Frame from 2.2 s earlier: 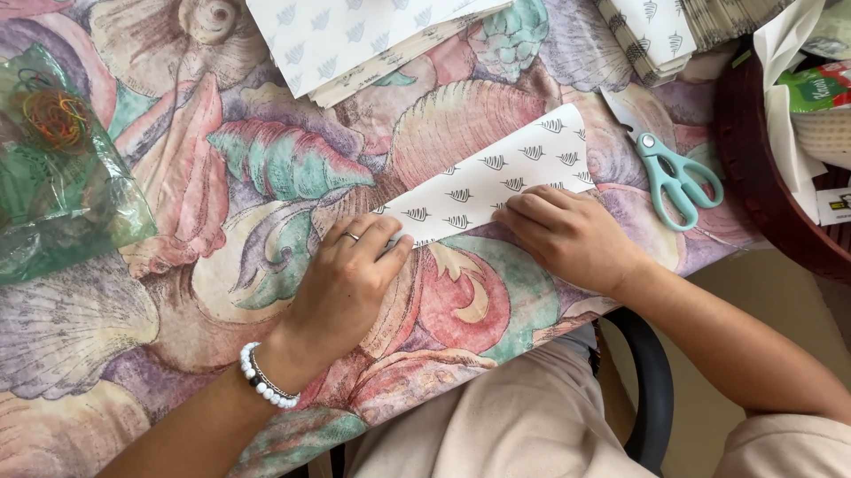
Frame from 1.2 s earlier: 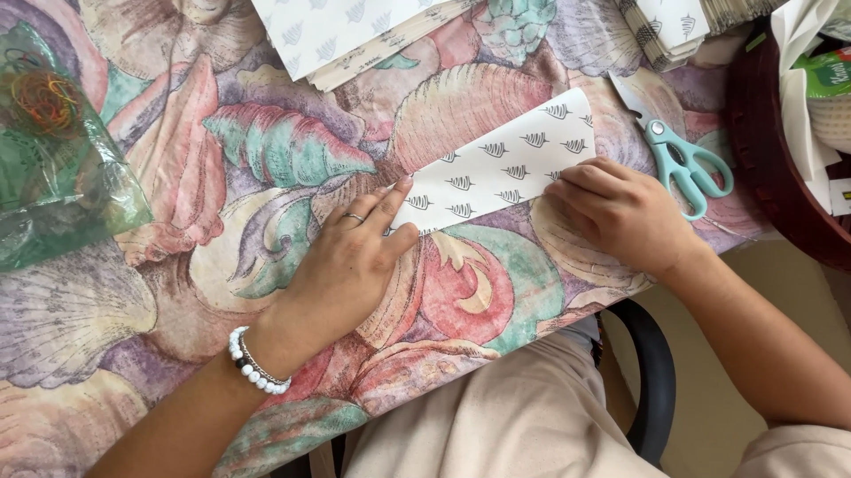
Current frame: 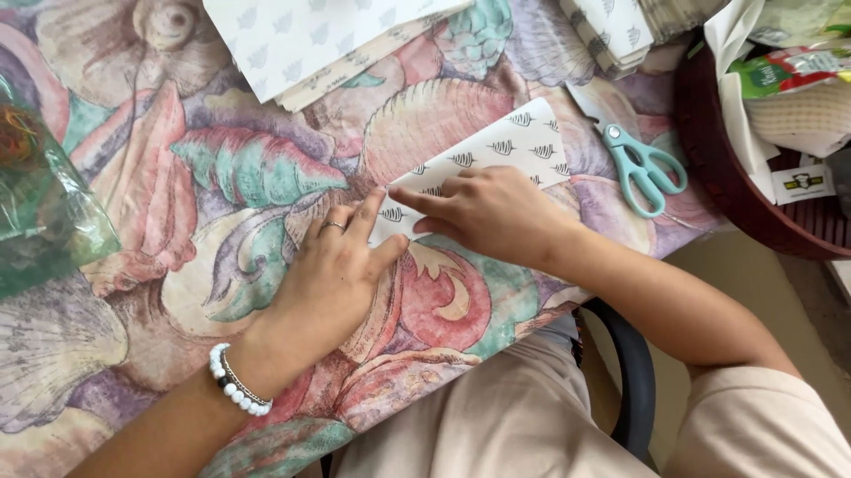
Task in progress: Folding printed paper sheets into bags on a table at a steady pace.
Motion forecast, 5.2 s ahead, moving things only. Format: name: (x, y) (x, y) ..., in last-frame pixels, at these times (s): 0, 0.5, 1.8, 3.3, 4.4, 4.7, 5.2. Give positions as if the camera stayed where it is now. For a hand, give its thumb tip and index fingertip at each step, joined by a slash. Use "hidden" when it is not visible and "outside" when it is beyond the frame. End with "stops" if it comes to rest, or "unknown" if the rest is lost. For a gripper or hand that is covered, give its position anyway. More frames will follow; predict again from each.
left hand: (374, 257)/(389, 257) (369, 261)/(391, 253) (385, 257)/(399, 252) (373, 266)/(402, 233) (371, 260)/(437, 220) (361, 256)/(397, 223) (363, 249)/(386, 204)
right hand: (414, 230)/(402, 196) (423, 207)/(419, 180) (504, 212)/(505, 212) (438, 186)/(432, 171) (516, 208)/(499, 206) (535, 193)/(530, 196) (460, 228)/(454, 223)

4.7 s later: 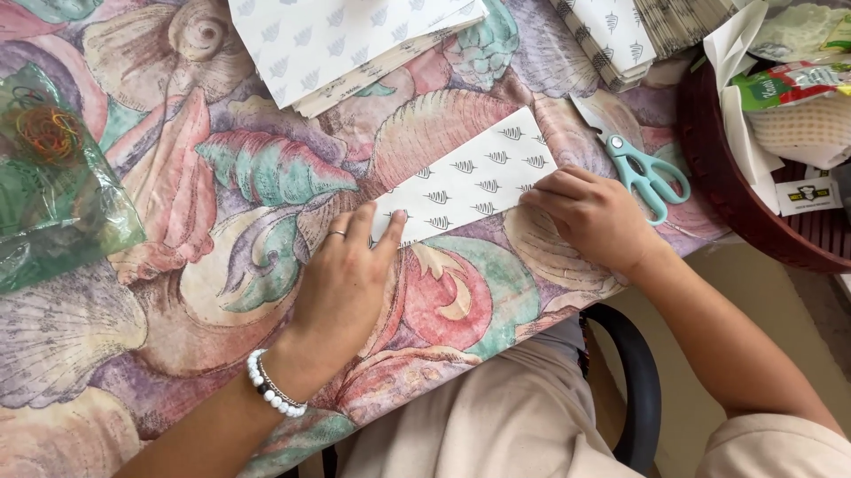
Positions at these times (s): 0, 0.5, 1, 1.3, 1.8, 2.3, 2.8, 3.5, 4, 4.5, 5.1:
left hand: (367, 254)/(402, 223) (369, 247)/(392, 205) (386, 260)/(418, 236) (387, 257)/(420, 236) (365, 256)/(429, 234) (372, 257)/(435, 231) (354, 259)/(396, 216) (372, 256)/(388, 218) (380, 268)/(422, 223) (367, 265)/(415, 230) (363, 239)/(395, 196)
right hand: (537, 198)/(532, 202) (462, 229)/(457, 225) (530, 209)/(523, 212) (516, 204)/(506, 198) (482, 147)/(491, 153) (499, 208)/(476, 205) (532, 203)/(530, 198) (417, 216)/(400, 182) (517, 140)/(522, 121) (529, 197)/(515, 199) (502, 143)/(503, 134)

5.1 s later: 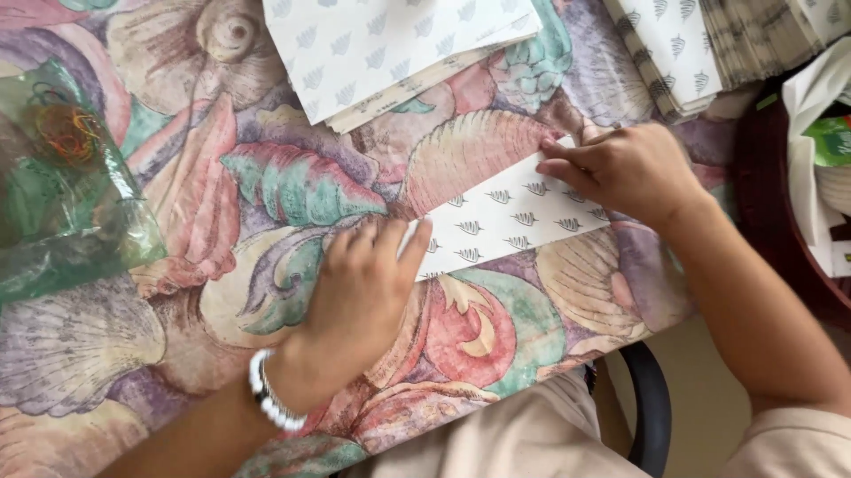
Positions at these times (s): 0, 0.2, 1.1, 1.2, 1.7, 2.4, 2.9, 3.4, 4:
folded printed paper bag: (489, 219) (498, 211) (503, 36) (501, 20) outside outside outside stops
bunch of unfolded printed paper sheets: (392, 37) (392, 37) (392, 37) (392, 37) (392, 37) (392, 37) outside outside outside
left hand: (392, 265)/(428, 222) (458, 226)/(465, 181) (494, 67)/(490, 54) (489, 56)/(485, 48) (464, 154)/(457, 120) (468, 158)/(460, 118) (312, 35)/(305, 31) (350, 71)/(306, 92) (361, 69)/(336, 8)
right hand: (545, 171)/(546, 158) (539, 169)/(545, 161) (546, 98)/(541, 84) (550, 70)/(544, 63) outside (605, 14)/outside (372, 97)/(362, 76) (377, 53)/(384, 38) (395, 39)/(375, 50)

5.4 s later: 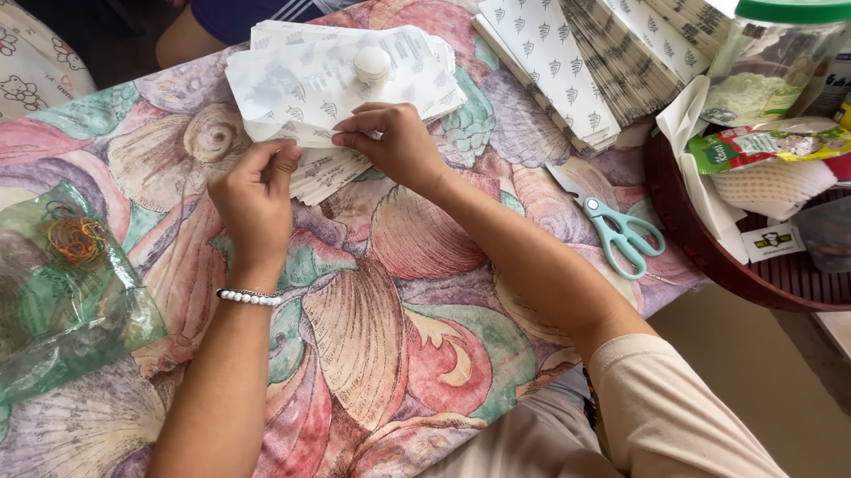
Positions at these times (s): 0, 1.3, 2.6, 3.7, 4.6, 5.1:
bunch of unfolded printed paper sheets: (339, 96) (339, 95) (339, 97) (335, 95) (325, 156) (262, 168)
small white bottle: (371, 66) (371, 66) (371, 66) (371, 66) (366, 123) (376, 73)
left hand: (296, 140)/(296, 142) (307, 151)/(295, 154) (306, 141)/(283, 131) (327, 177)/(337, 148) (268, 154)/(250, 148) (178, 184)/(175, 162)
right hand: (335, 137)/(335, 130) (334, 146)/(338, 143) (340, 145)/(339, 141) (346, 127)/(362, 53) (378, 149)/(384, 73) (367, 92)/(373, 7)

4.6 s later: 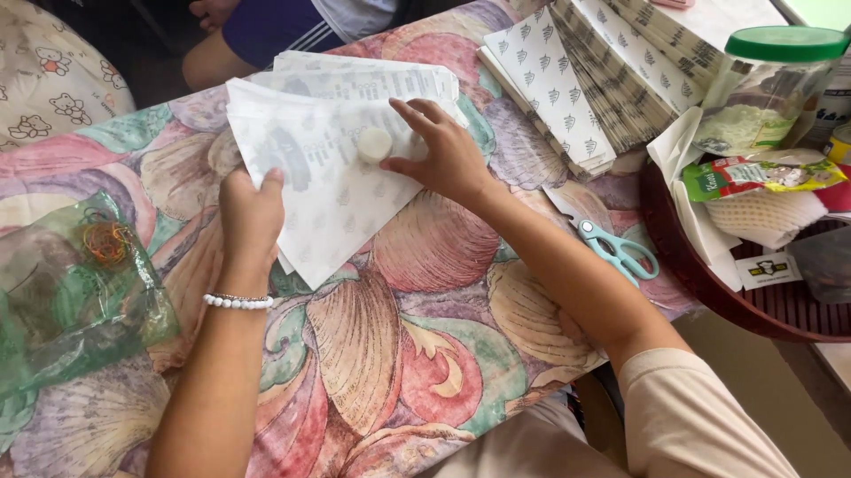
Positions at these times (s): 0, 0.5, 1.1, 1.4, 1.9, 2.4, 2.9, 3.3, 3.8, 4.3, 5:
bunch of unfolded printed paper sheets: (335, 173) (273, 183) (299, 187) (320, 190) (323, 196) (323, 184) (328, 184) (329, 185) (330, 187) (329, 184) (326, 192)
small white bottle: (374, 143) (384, 100) (386, 115) stops
left hand: (282, 169)/(267, 164) (200, 194)/(198, 175) (233, 205)/(237, 186) (257, 200)/(248, 184) (254, 212)/(247, 186) (227, 203)/(229, 206) (223, 212)/(226, 197) (227, 212)/(229, 202) (219, 218)/(227, 215) (226, 212)/(227, 206) (211, 212)/(218, 212)
right hand: (383, 168)/(391, 99) (375, 116)/(382, 42) (417, 181)/(429, 99) (427, 200)/(453, 120) (436, 197)/(456, 122) (429, 195)/(460, 122) (423, 195)/(454, 131) (422, 197)/(445, 136) (415, 201)/(441, 137) (413, 203)/(431, 169) (414, 206)/(430, 181)

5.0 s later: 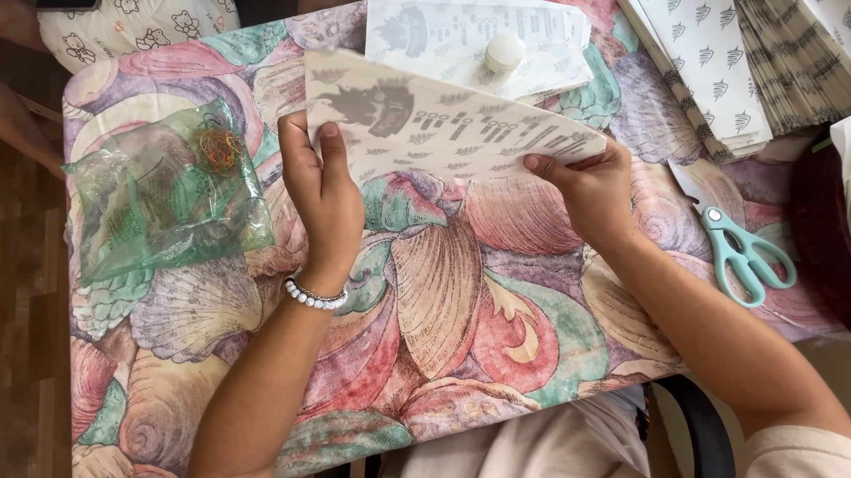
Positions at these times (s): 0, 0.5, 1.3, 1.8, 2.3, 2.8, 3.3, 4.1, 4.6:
bunch of unfolded printed paper sheets: (436, 126) (444, 123) (435, 145) (486, 259) stops
left hand: (326, 126)/(332, 128) (343, 129)/(341, 150) (349, 146)/(357, 151) (401, 193)/(407, 179) (405, 196)/(408, 198) (398, 190)/(400, 199) (406, 199)/(404, 207) (409, 203)/(409, 209) (372, 203)/(387, 206)
right hand: (519, 158)/(542, 133) (520, 149)/(607, 62) (485, 70)/(479, 72) (469, 193)/(464, 187) (477, 193)/(476, 194) (486, 192)/(477, 198) (485, 198)/(481, 201) (489, 203)/(461, 205) (493, 200)/(465, 205)

